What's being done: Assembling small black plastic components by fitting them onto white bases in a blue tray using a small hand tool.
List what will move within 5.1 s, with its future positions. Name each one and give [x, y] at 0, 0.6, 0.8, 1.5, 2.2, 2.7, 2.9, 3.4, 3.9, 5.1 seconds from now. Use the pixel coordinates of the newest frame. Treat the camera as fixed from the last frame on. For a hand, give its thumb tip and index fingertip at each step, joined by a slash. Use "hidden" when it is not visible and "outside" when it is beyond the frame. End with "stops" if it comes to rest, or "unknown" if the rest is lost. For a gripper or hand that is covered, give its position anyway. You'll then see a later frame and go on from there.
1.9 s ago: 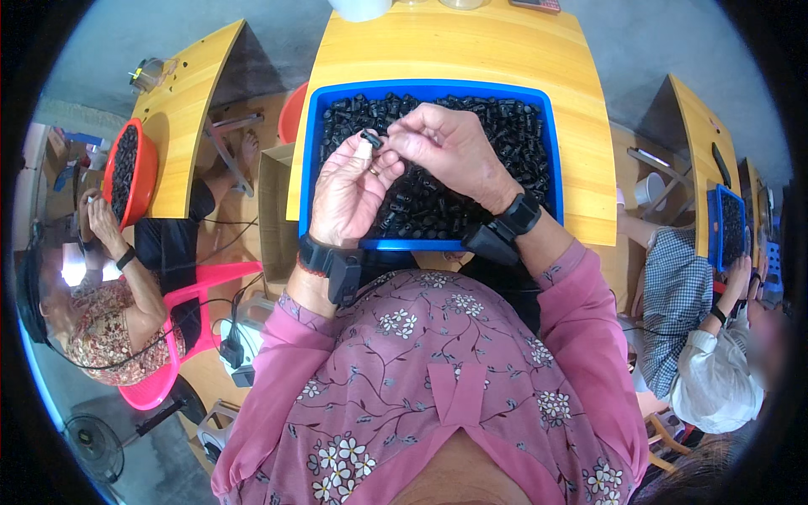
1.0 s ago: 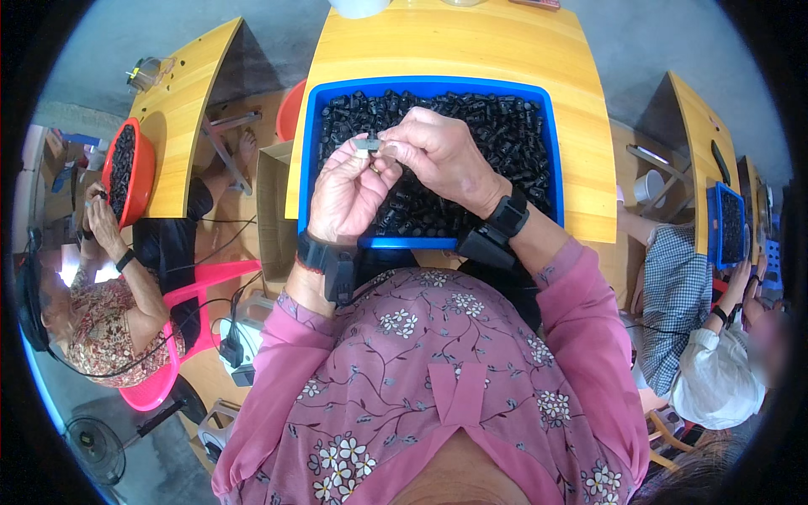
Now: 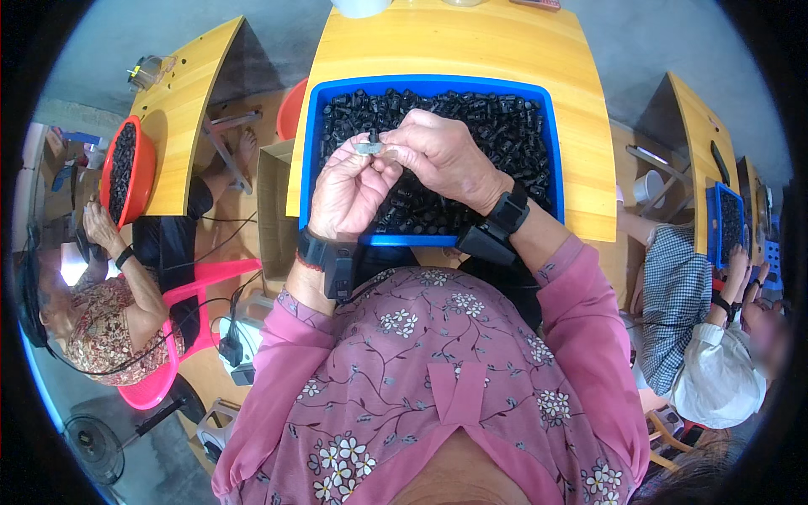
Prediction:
small knife with pink handle: [379, 148] [376, 150] [383, 138] [396, 124] [403, 124] [414, 124] [420, 112] [415, 147] [423, 115] [424, 119]
small black plastic component: [374, 138] [371, 139] [373, 146] [377, 142] [387, 153] [389, 146] [374, 149] [251, 213] hidden hidden
small black plastic component: hidden hidden hidden hidden hidden hidden hidden hidden [406, 139] [384, 142]
left hand: [362, 144]/[368, 139] [360, 144]/[367, 137] [362, 147]/[368, 141] [366, 144]/[371, 145] [371, 148]/[381, 145] [374, 148]/[385, 140] [361, 149]/[376, 134] [243, 209]/[248, 208] [240, 197]/[239, 192] [384, 148]/[372, 136]
right hand: [394, 149]/[387, 141] [392, 153]/[385, 142] [397, 144]/[390, 135] [399, 138]/[401, 129] [394, 136]/[396, 139] [399, 136]/[388, 131] [410, 123]/[406, 116] [403, 155]/[405, 152] [410, 124]/[393, 124] [400, 141]/[391, 134]

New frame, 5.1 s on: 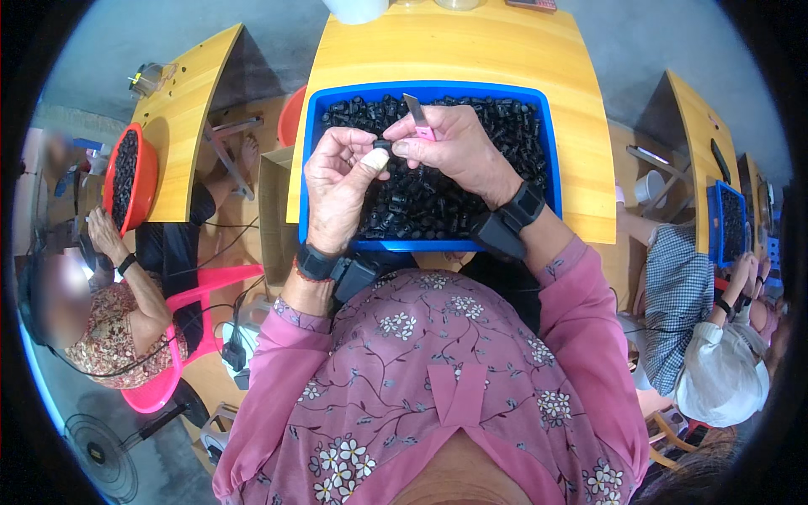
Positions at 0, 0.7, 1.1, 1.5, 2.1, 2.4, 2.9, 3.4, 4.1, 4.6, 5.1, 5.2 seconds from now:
small knife with pink handle: [422, 124] [418, 122] [416, 123] [379, 151] [380, 147] [376, 150] [377, 137] [366, 139] [412, 106] [436, 89] [384, 125] [392, 116]
small black plastic component: [383, 146] [390, 149] [388, 149] [371, 141] [374, 144] [370, 140] [368, 144] [360, 139] [348, 133] [344, 137] hidden hidden
left hand: [382, 153]/[371, 141] [385, 153]/[381, 147] [375, 148]/[384, 148] [360, 148]/[368, 143] [360, 147]/[368, 142] [359, 148]/[365, 141] [357, 145]/[362, 142] [350, 142]/[358, 136] [341, 134]/[355, 124] [334, 135]/[349, 125] [225, 190]/[231, 181] [229, 202]/[233, 196]
right hand: [398, 146]/[390, 139] [399, 138]/[391, 134] [397, 136]/[389, 134] [390, 155]/[383, 136] [392, 149]/[387, 134] [389, 156]/[385, 143] [388, 144]/[384, 132] [382, 142]/[377, 130] [453, 86]/[453, 84] [444, 99]/[445, 94] [387, 133]/[386, 137] [387, 128]/[382, 127]

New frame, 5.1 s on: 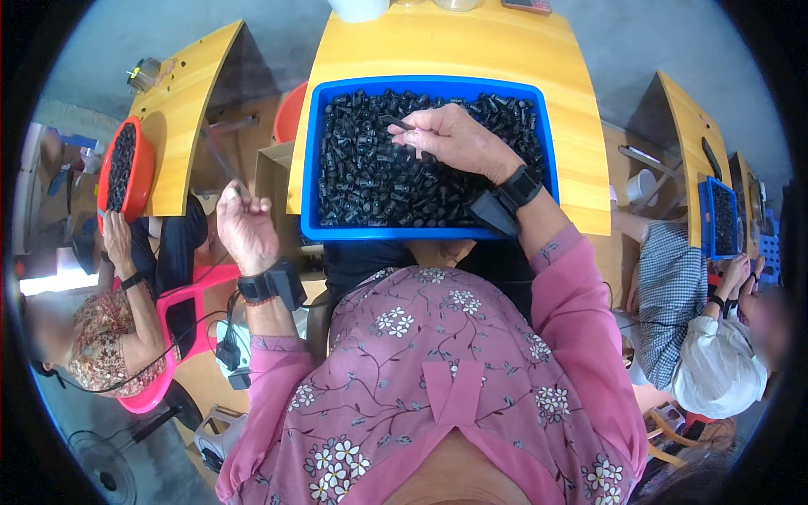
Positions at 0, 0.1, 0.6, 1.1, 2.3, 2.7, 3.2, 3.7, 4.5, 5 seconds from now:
small knife with pink handle: [404, 125] [413, 116] [416, 115] [429, 106] [428, 117] [423, 113] [413, 113] [392, 140] [380, 133] [375, 136]
small black plastic component: hidden hidden [412, 129] [422, 115] [407, 139] [393, 136] [392, 134] [385, 130] [376, 126] [370, 126]
left hand: [231, 189]/[238, 180] [232, 202]/[236, 196] [280, 213]/[284, 209] [287, 160]/[295, 143] [394, 143]/[400, 139] [379, 135]/[391, 137] [383, 137]/[396, 133] [372, 137]/[379, 130] [364, 132]/[369, 129] [361, 136]/[366, 125]
right hand: [408, 133]/[404, 138] [408, 128]/[401, 127] [414, 129]/[398, 117] [419, 121]/[406, 114] [417, 129]/[408, 125] [408, 127]/[403, 122] [407, 124]/[401, 122] [405, 144]/[398, 129] [394, 137]/[388, 127] [388, 138]/[380, 127]

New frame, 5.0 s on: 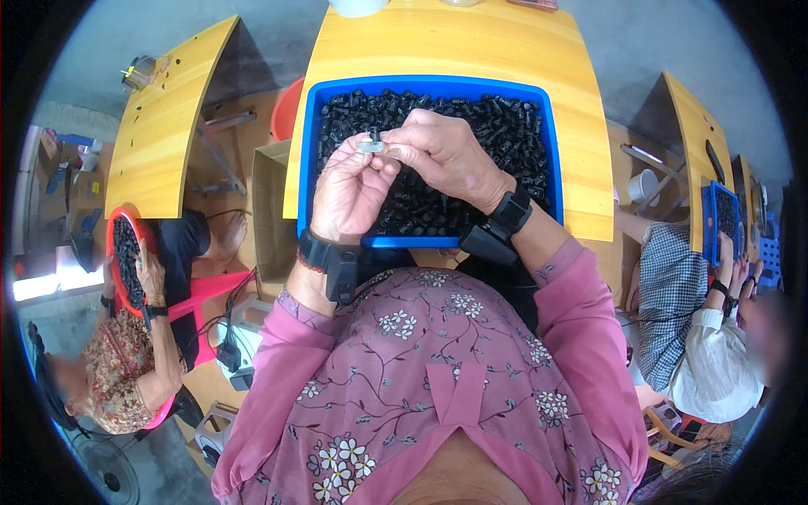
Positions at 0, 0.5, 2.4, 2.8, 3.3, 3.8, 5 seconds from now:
small knife with pink handle: [380, 148] [388, 137] [400, 146] [414, 121] [407, 120] [405, 123] [377, 130]
left hand: [365, 147]/[370, 135] [364, 142]/[370, 138] [237, 203]/[241, 199] [311, 147]/[319, 129] [369, 137]/[369, 128] [363, 136]/[366, 131] [354, 135]/[364, 121]
right hand: [395, 150]/[386, 138] [402, 142]/[397, 135] [394, 156]/[392, 145] [400, 138]/[394, 122] [396, 130]/[393, 118] [393, 134]/[390, 122] [389, 133]/[384, 125]

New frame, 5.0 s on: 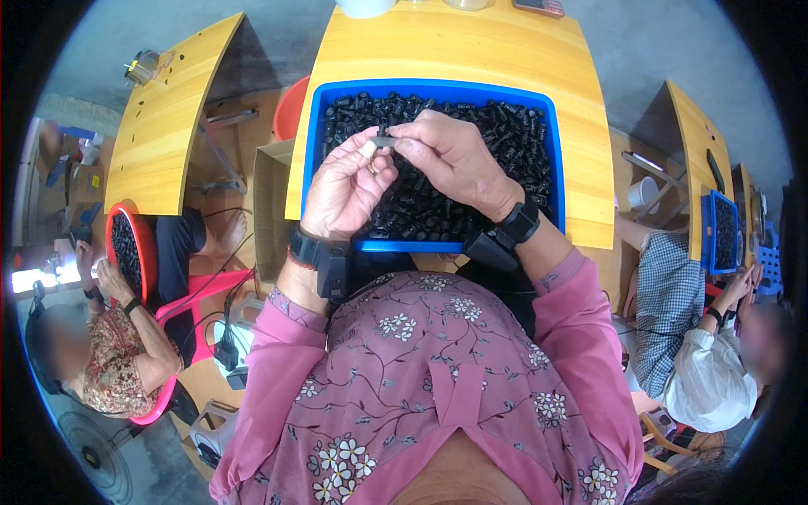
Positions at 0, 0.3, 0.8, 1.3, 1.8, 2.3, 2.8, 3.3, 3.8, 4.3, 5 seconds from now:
small knife with pink handle: [391, 141] [382, 145] [380, 144] [378, 140] [375, 141] [375, 141] [373, 142] [382, 129] [405, 127] [407, 109] [407, 109]
left hand: [367, 145]/[377, 130] [364, 146]/[371, 131] [361, 146]/[367, 135] [357, 145]/[357, 136] [355, 143]/[359, 135] [354, 142]/[360, 133] [354, 142]/[359, 134] [353, 140]/[360, 133] [362, 143]/[374, 136] stops
right hand: [404, 145]/[399, 136] [398, 150]/[391, 138] [397, 148]/[388, 139] [394, 141]/[390, 133] [389, 145]/[384, 136] [388, 146]/[383, 140] [387, 150]/[383, 142] [396, 135]/[394, 126] [388, 136]/[386, 129] [395, 126]/[393, 125] [393, 125]/[390, 123]

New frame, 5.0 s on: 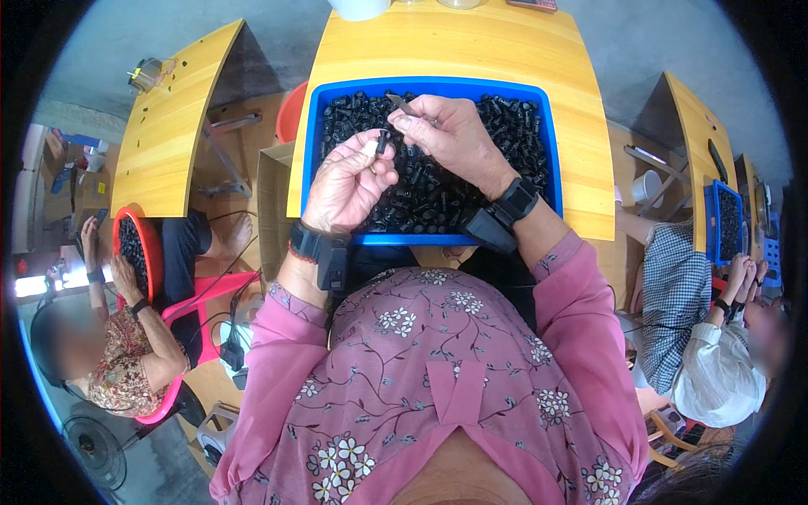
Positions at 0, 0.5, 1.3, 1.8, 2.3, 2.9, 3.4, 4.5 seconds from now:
small knife with pink handle: [410, 111] [421, 106] [416, 113] [415, 116] [402, 124] [407, 115] [418, 106] [381, 138]
small black plastic component: [381, 141] [351, 143] hidden hidden hidden hidden hidden hidden
left hand: [371, 142]/[380, 136] [337, 147]/[340, 141] [254, 208]/[257, 207] [364, 141]/[380, 138] [369, 140]/[375, 136] [368, 137]/[374, 131] [374, 137]/[388, 133] [364, 137]/[370, 131]
right hand: [397, 126]/[395, 125] [407, 117]/[413, 115] [400, 127]/[392, 121] [396, 126]/[391, 121] [390, 134]/[389, 123] [398, 122]/[395, 116] [401, 119]/[401, 115] [395, 141]/[390, 128]

